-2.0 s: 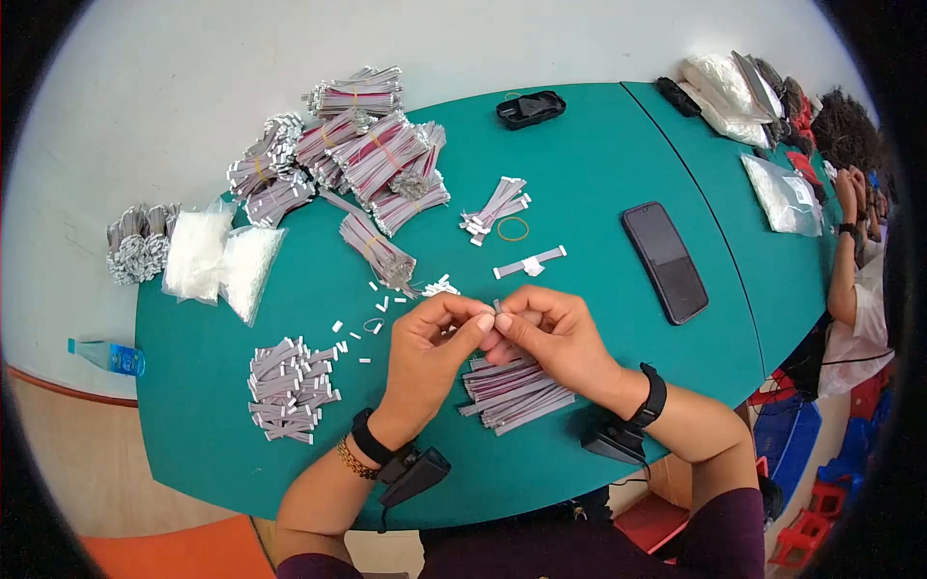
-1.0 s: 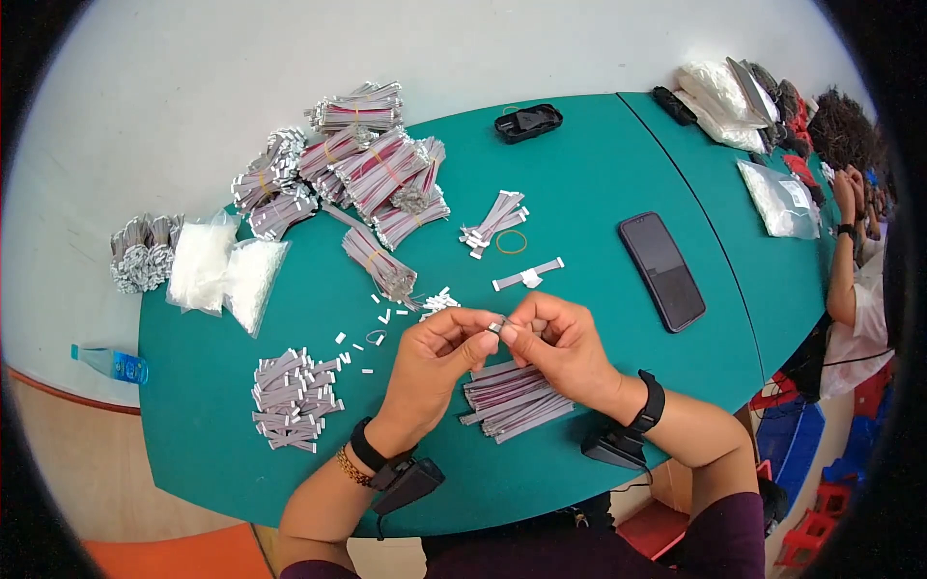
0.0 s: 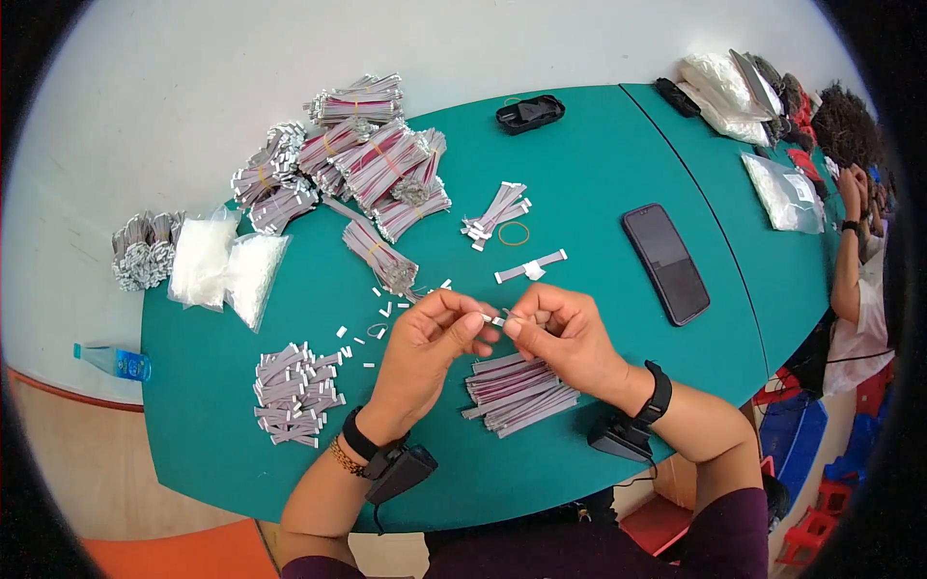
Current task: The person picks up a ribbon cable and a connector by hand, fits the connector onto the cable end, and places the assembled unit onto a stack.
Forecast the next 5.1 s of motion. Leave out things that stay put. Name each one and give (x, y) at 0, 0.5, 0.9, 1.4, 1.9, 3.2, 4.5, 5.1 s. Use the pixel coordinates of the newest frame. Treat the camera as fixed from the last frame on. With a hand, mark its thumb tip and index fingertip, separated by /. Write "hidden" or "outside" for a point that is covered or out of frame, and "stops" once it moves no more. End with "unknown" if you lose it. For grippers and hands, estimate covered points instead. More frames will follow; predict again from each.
left hand: (477, 319)/(483, 310) (476, 320)/(485, 315) (479, 323)/(488, 317) (482, 324)/(489, 319) (483, 325)/(491, 321) (487, 339)/(488, 319) stops
right hand: (510, 324)/(518, 331) (505, 335)/(517, 341) (503, 337)/(515, 343) (503, 335)/(516, 343) (503, 337)/(517, 345) (504, 337)/(515, 346) (503, 339)/(504, 350) (503, 337)/(504, 350)

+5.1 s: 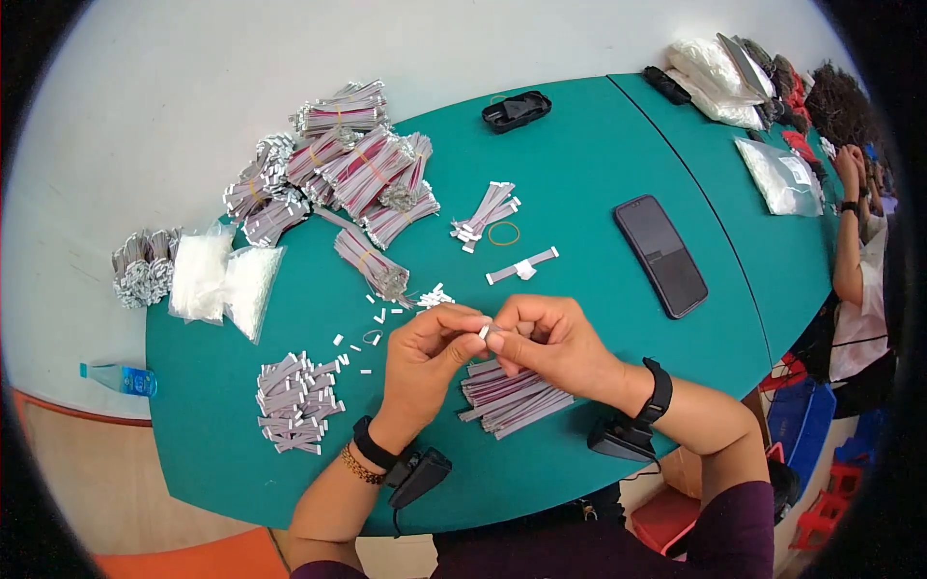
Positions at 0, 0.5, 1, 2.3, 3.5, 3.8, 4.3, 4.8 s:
left hand: (482, 344)/(482, 326) (481, 335)/(481, 322) (479, 329)/(482, 326) (473, 329)/(476, 346) (472, 327)/(477, 347) (473, 331)/(475, 348) (476, 335)/(476, 352) unknown

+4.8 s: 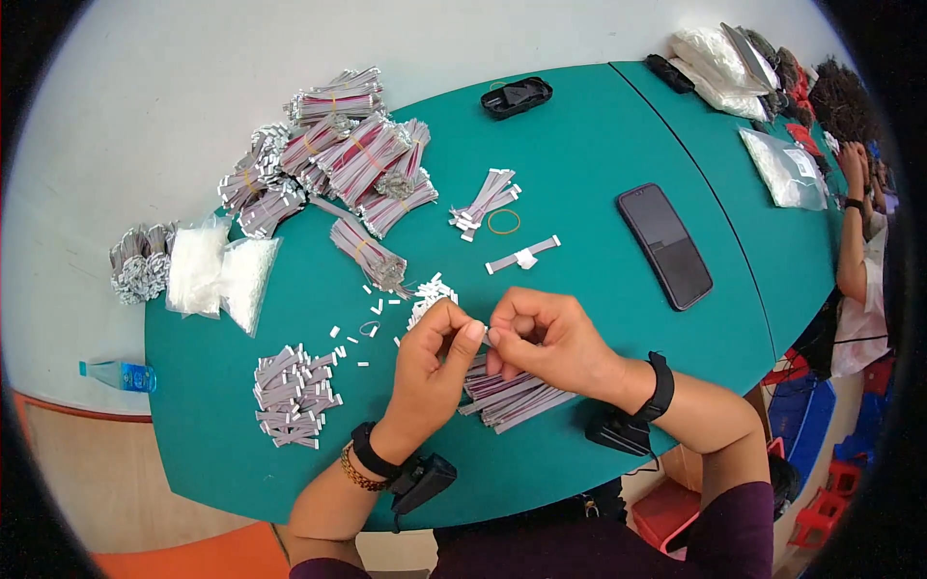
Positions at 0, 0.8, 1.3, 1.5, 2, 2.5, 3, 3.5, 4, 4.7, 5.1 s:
grey ribbon cable: (488, 337) (480, 329) (478, 319) (500, 288) (500, 312) (486, 321) (486, 312) stops
right hand: (493, 336)/(504, 346) (491, 331)/(500, 344) (493, 326)/(500, 336) (517, 280)/(516, 289) (498, 311)/(497, 319) (492, 330)/(492, 335) (496, 323)/(494, 333) (499, 320)/(492, 329) unknown

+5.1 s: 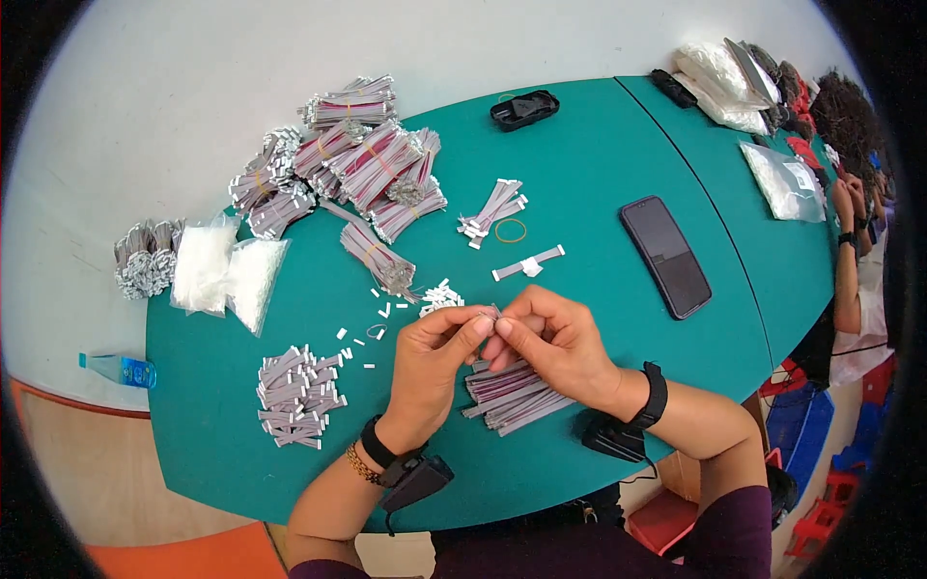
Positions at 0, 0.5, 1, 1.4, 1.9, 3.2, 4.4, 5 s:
left hand: (483, 324)/(491, 316) (485, 324)/(488, 317) (484, 323)/(487, 321) (484, 326)/(488, 311) (486, 328)/(490, 318) (453, 337)/(451, 322) (472, 326)/(465, 313) (476, 326)/(482, 311)

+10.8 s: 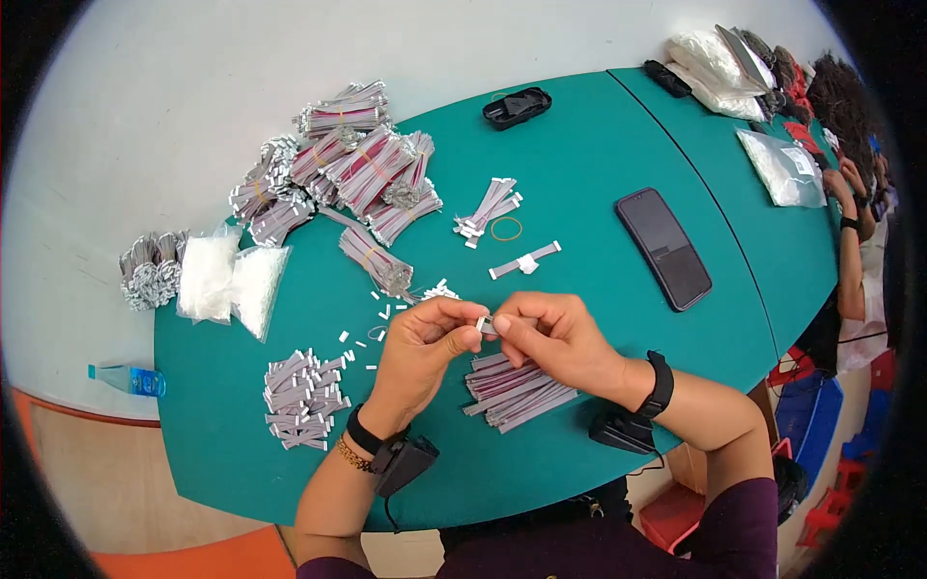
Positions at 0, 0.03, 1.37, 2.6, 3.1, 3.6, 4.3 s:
left hand: (479, 333)/(480, 315) (479, 333)/(480, 315) (480, 324)/(482, 323) (473, 320)/(477, 337) (472, 320)/(476, 338) (483, 331)/(476, 341) (458, 309)/(457, 316)

